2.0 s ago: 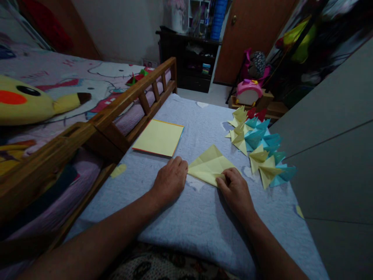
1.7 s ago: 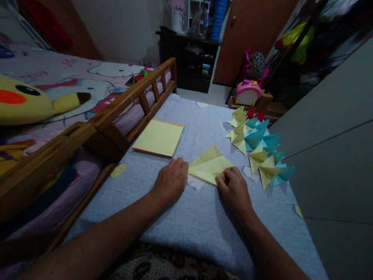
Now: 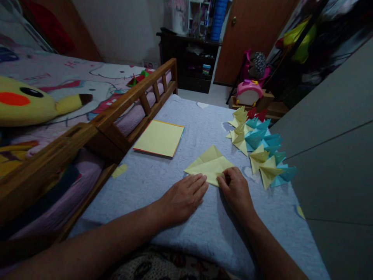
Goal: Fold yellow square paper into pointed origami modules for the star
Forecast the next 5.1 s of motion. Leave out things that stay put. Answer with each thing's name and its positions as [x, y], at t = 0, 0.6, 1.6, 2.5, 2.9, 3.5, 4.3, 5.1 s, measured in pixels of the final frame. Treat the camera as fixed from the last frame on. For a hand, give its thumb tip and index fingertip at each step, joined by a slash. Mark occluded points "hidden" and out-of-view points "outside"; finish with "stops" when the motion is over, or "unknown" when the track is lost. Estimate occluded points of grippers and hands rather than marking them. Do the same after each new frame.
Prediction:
left hand: [202, 198]/[208, 186] [197, 201]/[204, 184] [188, 185]/[193, 175] [189, 189]/[192, 174] [184, 175]/[192, 163] [184, 170]/[192, 165] [178, 171]/[187, 161] [192, 189]/[195, 176]
right hand: [221, 177]/[223, 181] [221, 177]/[223, 181] [221, 177]/[223, 182] [218, 180]/[213, 182] [214, 187]/[205, 177] [206, 188]/[193, 176] [205, 183]/[188, 173] [207, 194]/[196, 176]

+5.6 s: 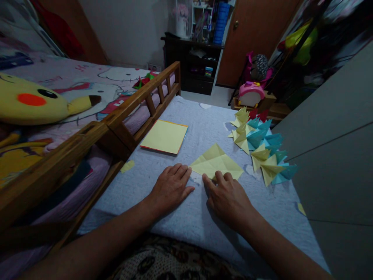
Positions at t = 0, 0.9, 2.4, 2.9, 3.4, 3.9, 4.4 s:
yellow folded origami paper: [215, 163] [217, 166] [212, 164] [210, 167] [210, 168] [210, 167] [211, 165]
left hand: [192, 185]/[192, 171] [189, 184]/[191, 172] [188, 176]/[195, 176] [192, 178]/[191, 182] [185, 173]/[189, 177] [191, 176]/[193, 177] [188, 172]/[188, 174]
right hand: [213, 195]/[204, 177] [238, 192]/[234, 187] [218, 189]/[211, 186] [216, 191]/[209, 190] [215, 194]/[208, 194] [216, 189]/[210, 190] [221, 180]/[220, 183]

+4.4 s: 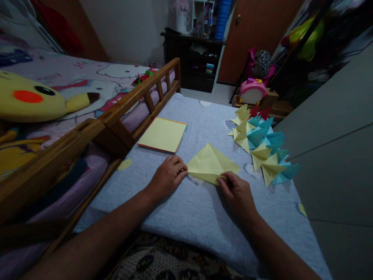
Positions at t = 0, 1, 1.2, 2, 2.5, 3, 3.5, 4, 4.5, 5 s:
left hand: [186, 171]/[186, 173] [198, 192]/[204, 185] [197, 193]/[203, 182] [196, 194]/[201, 182] [196, 194]/[201, 182] [195, 191]/[200, 185] [196, 192]/[201, 182] [198, 197]/[202, 177] stops
right hand: [219, 179]/[219, 182] [217, 178]/[212, 177] [217, 178]/[211, 177] [221, 175]/[222, 167] [221, 176]/[221, 167] [220, 177]/[220, 168] [221, 176]/[221, 167] [221, 176]/[222, 170] [222, 175]/[219, 177] [221, 175]/[216, 179]

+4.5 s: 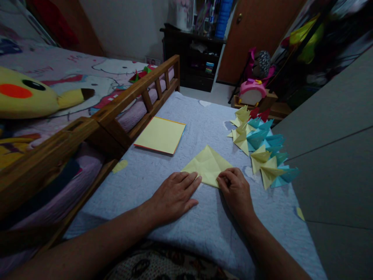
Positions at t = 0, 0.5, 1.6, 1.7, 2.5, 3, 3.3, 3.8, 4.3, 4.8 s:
left hand: [195, 199]/[201, 181] [197, 200]/[201, 180] [196, 198]/[200, 180] [196, 197]/[199, 181] [192, 192]/[194, 177] [191, 190]/[193, 176] [191, 190]/[193, 176] [190, 190]/[192, 176] [184, 187]/[186, 174] [182, 171]/[183, 175]
right hand: [222, 178]/[218, 180] [220, 178]/[216, 181] [204, 196]/[202, 179] [204, 198]/[204, 178] [200, 205]/[200, 180] [199, 205]/[201, 181] [199, 206]/[201, 181] [198, 206]/[201, 181] [193, 206]/[192, 180] [190, 204]/[190, 179]

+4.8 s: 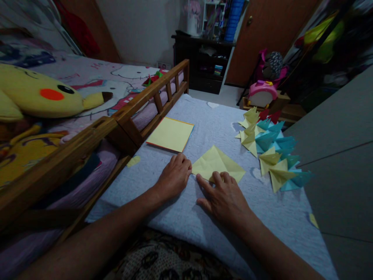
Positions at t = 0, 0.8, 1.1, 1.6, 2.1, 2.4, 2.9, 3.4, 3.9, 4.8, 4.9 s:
left hand: [190, 169]/[190, 173] [183, 169]/[186, 172] [181, 173]/[188, 170] [186, 170]/[188, 171] [185, 169]/[187, 171] [185, 170]/[187, 170] [188, 170]/[188, 170] [186, 167]/[188, 169] [187, 194]/[191, 175] [186, 191]/[188, 170] [186, 188]/[187, 167]
right hand: [197, 201]/[197, 177] [191, 199]/[193, 175] [190, 199]/[193, 175] [191, 200]/[191, 173] [187, 200]/[192, 173] [189, 196]/[192, 170] [191, 199]/[194, 173] [192, 201]/[195, 175] stops

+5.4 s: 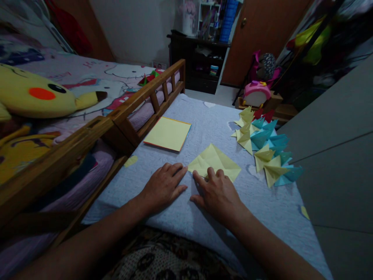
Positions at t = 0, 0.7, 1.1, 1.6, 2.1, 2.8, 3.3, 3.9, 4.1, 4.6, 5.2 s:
left hand: [184, 184]/[189, 171] [186, 171]/[187, 171] [186, 168]/[186, 170] [185, 167]/[184, 170] [187, 168]/[185, 170] [184, 177]/[191, 170] [185, 188]/[190, 172] stops
right hand: [192, 197]/[195, 174] [199, 170]/[200, 172] stops

